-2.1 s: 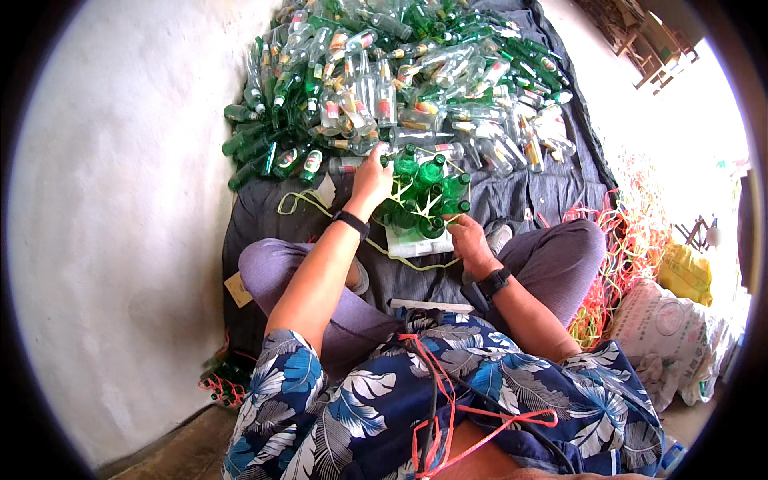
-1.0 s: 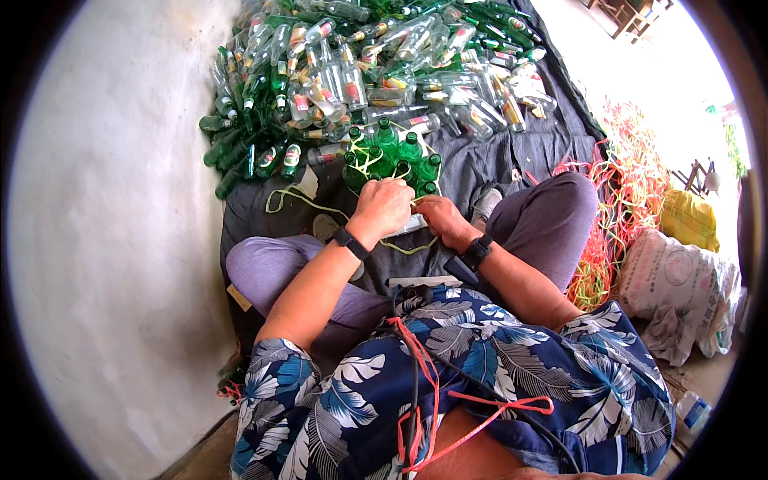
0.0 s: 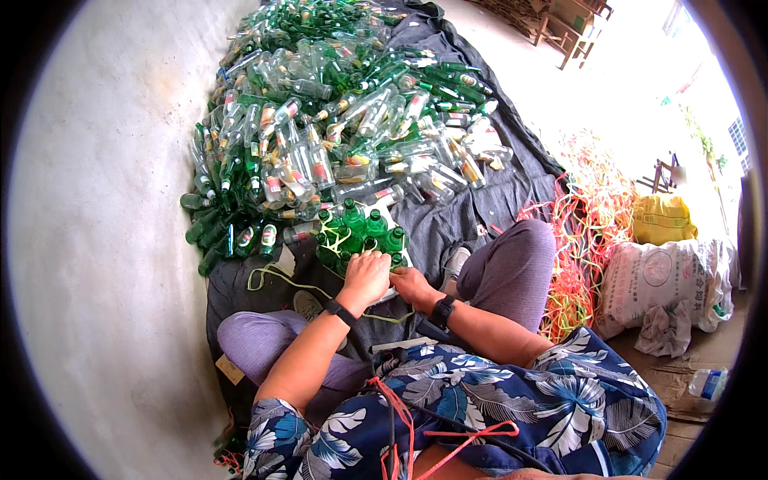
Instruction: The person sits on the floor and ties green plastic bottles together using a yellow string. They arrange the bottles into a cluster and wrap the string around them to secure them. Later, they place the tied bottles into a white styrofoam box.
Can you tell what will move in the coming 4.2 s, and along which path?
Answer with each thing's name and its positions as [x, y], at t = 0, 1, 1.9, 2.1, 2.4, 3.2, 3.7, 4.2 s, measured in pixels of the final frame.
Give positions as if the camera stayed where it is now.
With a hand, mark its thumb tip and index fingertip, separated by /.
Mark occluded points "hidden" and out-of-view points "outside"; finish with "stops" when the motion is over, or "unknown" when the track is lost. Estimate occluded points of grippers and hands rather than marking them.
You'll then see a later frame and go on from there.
yellow string: [374, 317] [373, 311] [363, 304] [363, 304] [362, 304] [361, 307] [359, 306] [343, 300]
left hand: [383, 270]/[382, 268] [379, 268]/[377, 269] [359, 249]/[359, 247] [359, 245]/[358, 243] [363, 236]/[366, 235] [370, 234]/[373, 235] [367, 232]/[369, 233] [355, 256]/[361, 237]

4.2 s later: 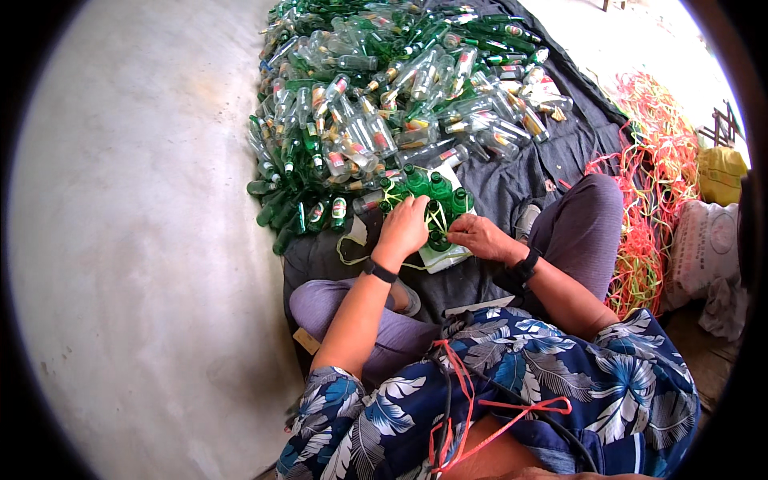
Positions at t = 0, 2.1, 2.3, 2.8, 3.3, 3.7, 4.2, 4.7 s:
yellow string: [410, 266] [365, 263] [359, 264] [358, 264] [371, 268] [468, 272] [465, 277] [446, 272]
left hand: [420, 222]/[424, 202] [432, 230]/[432, 232] [439, 229]/[435, 234] [442, 225]/[440, 227] [451, 221]/[448, 222] [456, 212]/[453, 213] [455, 212]/[453, 213] [439, 233]/[440, 231]
right hand: [453, 240]/[450, 240] [455, 209]/[445, 221] [458, 206]/[447, 217] [462, 211]/[460, 222] [469, 226]/[474, 235] [471, 211]/[469, 221] [469, 223]/[469, 228] [463, 233]/[463, 240]

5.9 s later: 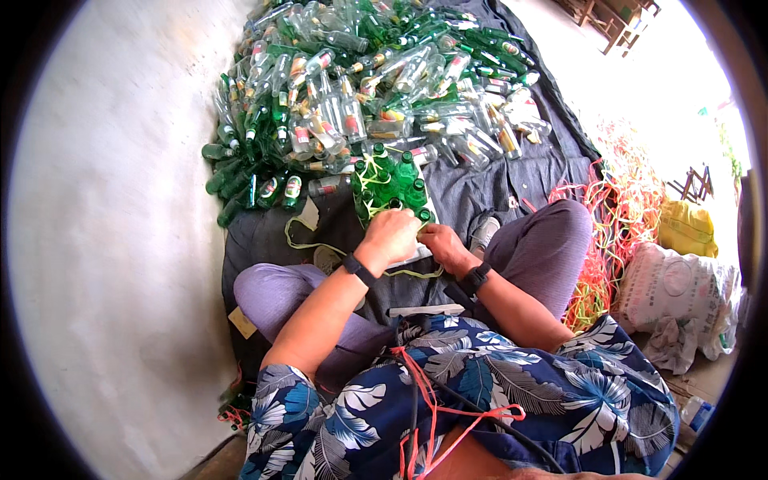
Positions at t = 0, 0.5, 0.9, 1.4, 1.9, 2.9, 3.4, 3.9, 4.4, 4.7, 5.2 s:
yellow string: [406, 272] [404, 272] [402, 271] [400, 269] [415, 262] [379, 251] [377, 254] [378, 255] [379, 251] [376, 250] [368, 250]
left hand: [410, 235]/[408, 234] [413, 230]/[410, 232] [411, 233]/[413, 234] [409, 233]/[404, 232] [401, 230]/[399, 228] [381, 206]/[377, 203] [393, 192]/[389, 192] [390, 193]/[387, 193] [390, 194]/[384, 192] [381, 197]/[379, 189] [367, 224]/[350, 187]

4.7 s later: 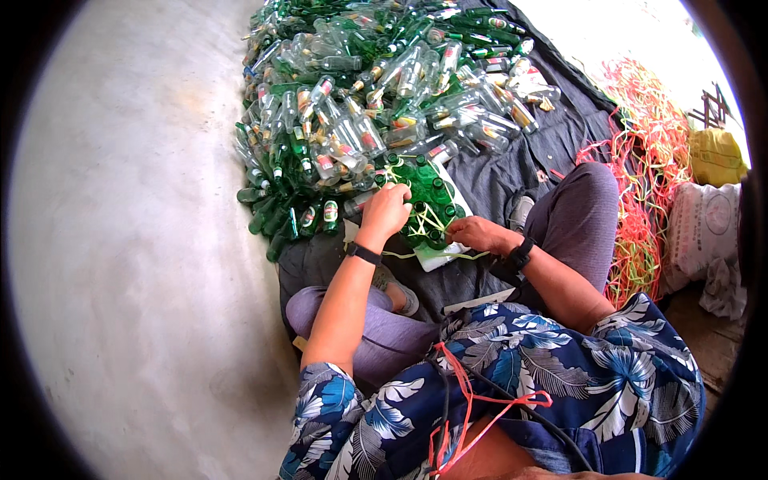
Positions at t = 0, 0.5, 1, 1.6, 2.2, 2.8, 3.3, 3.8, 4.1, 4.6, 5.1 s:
yellow string: [414, 254] [408, 256] [416, 253] [410, 262] [411, 262] [370, 261] [372, 257] [371, 253] [370, 251] [374, 256] [378, 262]
left hand: [408, 205]/[405, 198] [403, 232]/[380, 201] [417, 224]/[388, 196] [395, 219]/[390, 210] [390, 216]/[389, 209] [427, 235]/[426, 233] stops
right hand: [453, 240]/[451, 242] [453, 239]/[449, 239] [455, 244]/[447, 242] [444, 257]/[437, 255] [449, 252]/[442, 249] [443, 238]/[443, 240] [442, 227]/[445, 228] [441, 220]/[445, 218] [442, 220]/[446, 218] [449, 221]/[456, 219] [456, 221]/[457, 222]

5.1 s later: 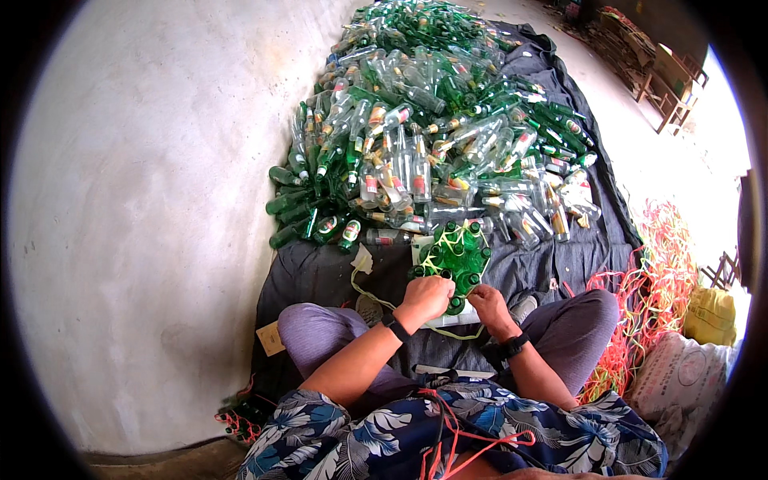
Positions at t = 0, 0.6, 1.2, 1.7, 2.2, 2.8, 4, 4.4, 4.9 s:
yellow string: [384, 302] [385, 302] [376, 296] [439, 327] [435, 333] [437, 329] [438, 326] [428, 332] [427, 330]
left hand: [444, 294]/[447, 297] [444, 296]/[448, 296] [438, 297]/[425, 280] [429, 295]/[424, 280] [443, 292]/[437, 290] [444, 298]/[442, 298] [440, 296]/[437, 297] [437, 293]/[436, 289] [426, 283]/[427, 276]
right hand: [470, 296]/[470, 296] [466, 294]/[467, 297] [465, 295]/[469, 271] [461, 299]/[465, 277] [451, 302]/[459, 284] [449, 300]/[460, 283] [448, 299]/[459, 282] [454, 303]/[460, 304] [450, 302]/[450, 309]

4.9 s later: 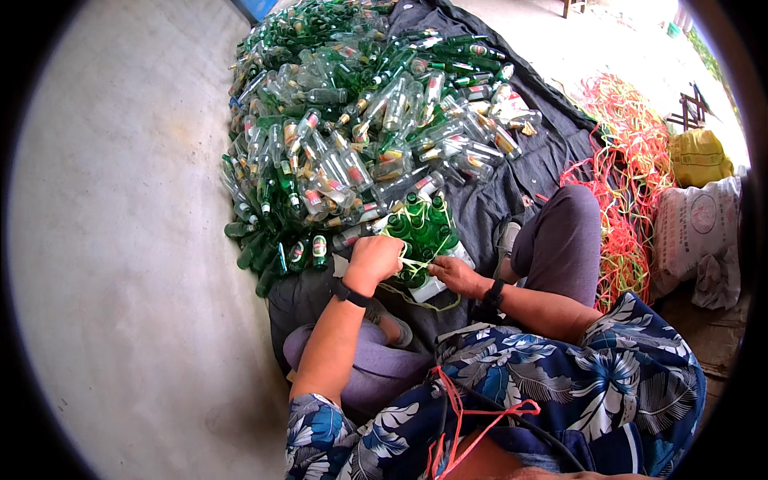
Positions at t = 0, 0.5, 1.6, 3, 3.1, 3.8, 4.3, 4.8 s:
left hand: [395, 263]/[393, 256] [389, 247]/[387, 245] [399, 237]/[396, 234] [390, 244]/[397, 239] [391, 245]/[398, 240] [419, 278]/[409, 243] [416, 273]/[410, 242] [420, 267]/[417, 253]
right hand: [429, 268]/[434, 274] [428, 272]/[432, 279] [430, 277]/[423, 278] [440, 280]/[435, 283] [443, 279]/[439, 283] [441, 273]/[438, 277] stops

